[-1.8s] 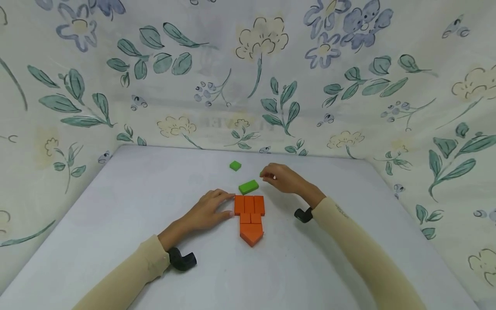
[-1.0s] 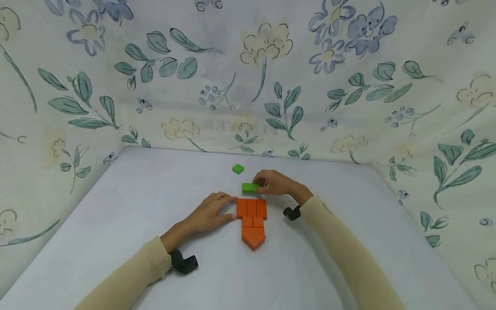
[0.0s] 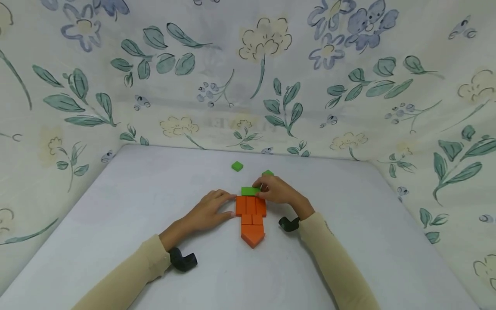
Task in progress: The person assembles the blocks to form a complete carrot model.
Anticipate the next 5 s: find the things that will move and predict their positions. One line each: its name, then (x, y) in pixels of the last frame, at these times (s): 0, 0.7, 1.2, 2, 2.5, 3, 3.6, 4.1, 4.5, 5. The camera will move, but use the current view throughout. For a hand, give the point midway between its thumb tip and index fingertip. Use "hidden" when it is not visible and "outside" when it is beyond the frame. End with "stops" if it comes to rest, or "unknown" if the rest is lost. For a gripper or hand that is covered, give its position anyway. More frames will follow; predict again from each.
small green square block: (267, 174) (267, 174) (267, 175) (267, 175) (268, 174) (267, 175) (263, 185) stops
right hand: (249, 192) (249, 194) (261, 174) (265, 177) (265, 175) (265, 176) (260, 187) stops

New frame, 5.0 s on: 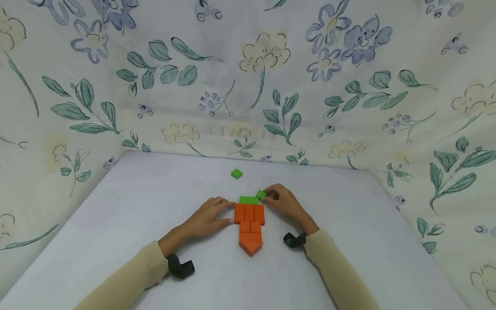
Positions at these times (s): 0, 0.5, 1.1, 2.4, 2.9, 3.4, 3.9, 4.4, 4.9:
small green square block: (236, 174) (236, 174) (236, 174) (236, 181) (236, 191) stops
right hand: (258, 196) (258, 196) (248, 176) (233, 181) (233, 192) (232, 192) (233, 192) (232, 191) (262, 188)

